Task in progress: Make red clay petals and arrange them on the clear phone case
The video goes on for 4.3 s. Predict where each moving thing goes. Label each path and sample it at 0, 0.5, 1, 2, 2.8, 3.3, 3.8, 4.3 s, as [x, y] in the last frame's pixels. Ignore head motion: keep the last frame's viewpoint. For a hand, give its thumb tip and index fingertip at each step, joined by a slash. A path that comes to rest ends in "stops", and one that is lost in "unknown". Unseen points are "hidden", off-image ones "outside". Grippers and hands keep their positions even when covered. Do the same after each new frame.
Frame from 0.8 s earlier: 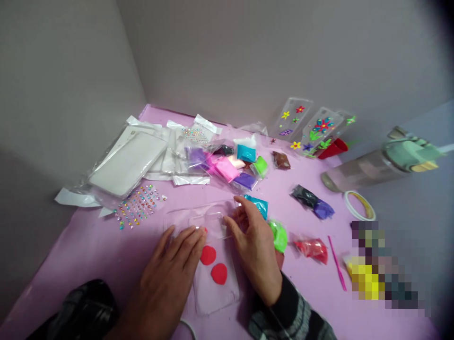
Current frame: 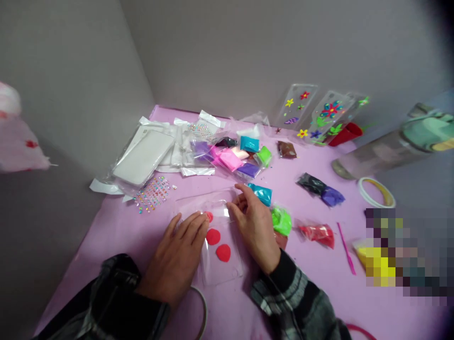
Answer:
left hand: [186, 240]/[209, 222] [189, 240]/[208, 225] [193, 240]/[210, 222] [198, 238]/[212, 221] [192, 231]/[210, 211] [187, 232]/[191, 231] [190, 227]/[196, 224] [192, 215]/[198, 212]
right hand: [232, 203]/[234, 186] [234, 204]/[235, 185] [235, 204]/[234, 185] [234, 212]/[235, 191] [406, 241]/[406, 226] [239, 241]/[225, 233] [234, 241]/[225, 244] [229, 241]/[220, 237]

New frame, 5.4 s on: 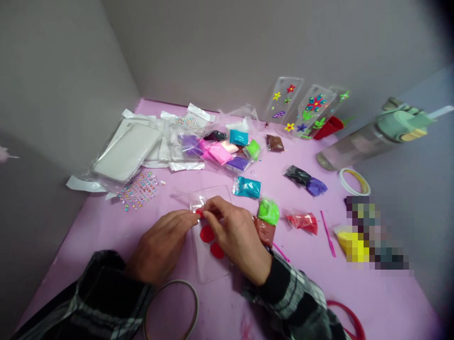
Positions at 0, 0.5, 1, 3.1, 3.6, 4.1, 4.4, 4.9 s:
empty clear phone case: [195, 201] [195, 201] [195, 200] hidden hidden [103, 249] stops
red clay packet: [302, 222] [302, 222] [302, 222] [302, 222] [302, 222] [302, 222] [302, 222] [307, 232]
right hand: [207, 213]/[203, 217] [206, 214]/[204, 215] [205, 212]/[203, 214] [193, 249]/[200, 216] [214, 231]/[211, 214] [341, 264]/[339, 266] [350, 271]/[342, 261] [315, 242]/[311, 227]

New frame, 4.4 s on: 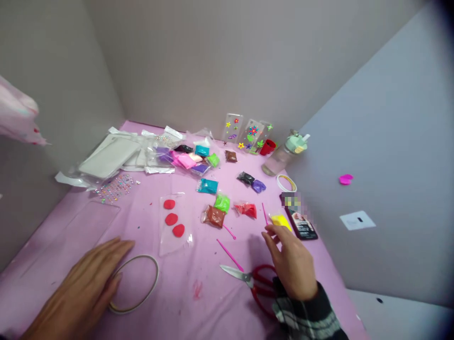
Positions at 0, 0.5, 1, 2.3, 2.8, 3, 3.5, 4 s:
red clay packet: [245, 210] [247, 214] outside outside outside outside outside outside
left hand: [122, 274]/[134, 248] [117, 295]/[124, 264] outside outside outside outside outside outside
right hand: [266, 231]/[266, 229] [251, 219]/[248, 209] outside outside outside outside outside outside

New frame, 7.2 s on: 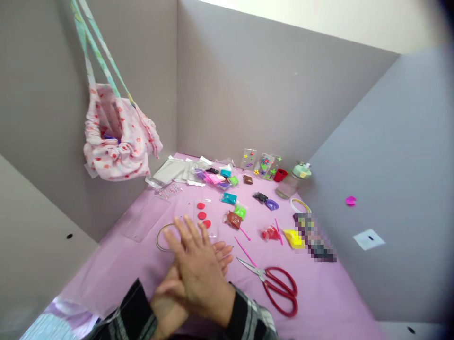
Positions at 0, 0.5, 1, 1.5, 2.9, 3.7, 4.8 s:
red clay petal: [206, 224] [206, 224] [206, 222] [205, 224] [206, 223] [212, 209] [209, 208]
right hand: [141, 310]/[156, 241] [188, 249]/[188, 228] [205, 224]/[209, 222] [206, 225]/[209, 223] [205, 224]/[207, 225] [211, 207]/[212, 208] [192, 237]/[189, 231]

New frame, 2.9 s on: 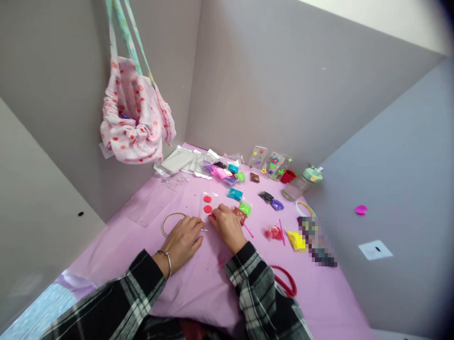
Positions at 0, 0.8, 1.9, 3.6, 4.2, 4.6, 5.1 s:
red clay petal: [212, 216] [219, 204] stops
left hand: [201, 235]/[208, 228] [201, 234]/[208, 228] [203, 220]/[213, 221] [179, 209]/[204, 203] [163, 212]/[160, 201] [148, 210]/[146, 198] [152, 215]/[148, 198]
right hand: [211, 217]/[213, 218] [218, 201]/[218, 202] [199, 229]/[197, 223] [158, 289]/[165, 238] [214, 217]/[210, 217] [208, 219]/[206, 220] [209, 220]/[206, 221]

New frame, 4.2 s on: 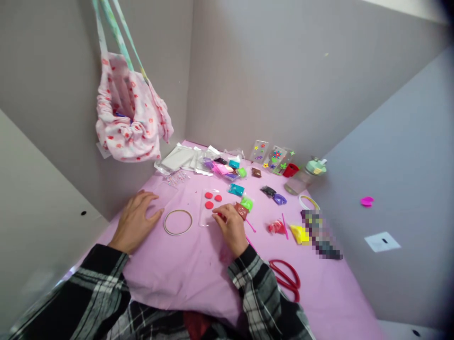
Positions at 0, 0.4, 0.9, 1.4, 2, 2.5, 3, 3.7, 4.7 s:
empty clear phone case: [153, 200] [153, 200] [153, 200] [153, 200] [219, 208] [217, 205] [215, 211] [212, 212] [216, 212]
left hand: [164, 209]/[161, 199] [149, 208]/[147, 196] [154, 213]/[150, 197] [156, 211]/[150, 194] [206, 219]/[216, 216] [200, 215]/[211, 214] [199, 218]/[208, 216] [200, 225]/[208, 220] [201, 222]/[213, 217]
right hand: [215, 213]/[211, 214] [209, 215]/[207, 217] [210, 216]/[207, 217] [217, 213]/[217, 200] [228, 217]/[222, 211] [224, 217]/[217, 211] [208, 232]/[209, 216] [203, 232]/[207, 215] [224, 217]/[222, 207]

